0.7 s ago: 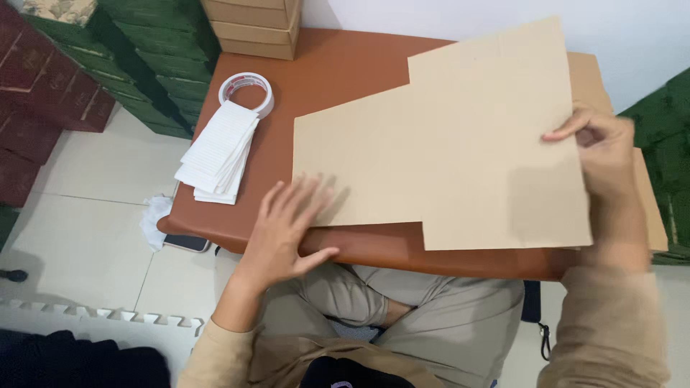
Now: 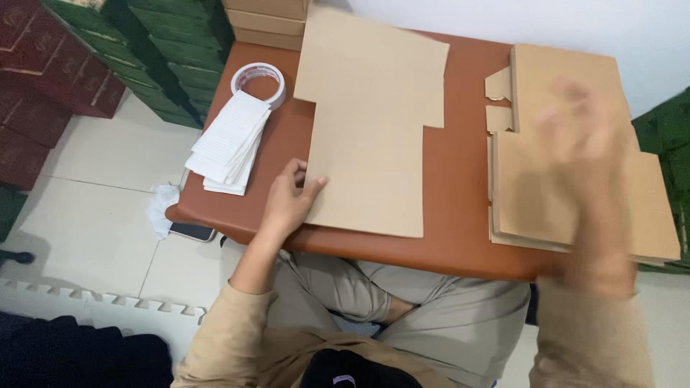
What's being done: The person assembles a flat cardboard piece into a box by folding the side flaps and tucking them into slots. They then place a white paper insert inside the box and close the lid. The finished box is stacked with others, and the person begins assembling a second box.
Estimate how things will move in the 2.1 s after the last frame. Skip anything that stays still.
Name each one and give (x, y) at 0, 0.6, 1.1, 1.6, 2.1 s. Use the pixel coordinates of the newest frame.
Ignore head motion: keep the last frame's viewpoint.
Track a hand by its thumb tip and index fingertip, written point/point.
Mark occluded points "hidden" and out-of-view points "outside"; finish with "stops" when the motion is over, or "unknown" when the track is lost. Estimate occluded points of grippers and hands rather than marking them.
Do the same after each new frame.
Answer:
flat T-shaped cardboard sheet: (370, 119) (385, 138) stops
left hand: (324, 178)/(312, 178) (348, 269)/(349, 243) (344, 222)/(341, 219) (332, 218)/(333, 216) (327, 225)/(345, 211)
right hand: (558, 107)/(563, 85) (399, 248)/(392, 244) (395, 233)/(402, 221) (350, 258)/(354, 230) (405, 256)/(403, 236)

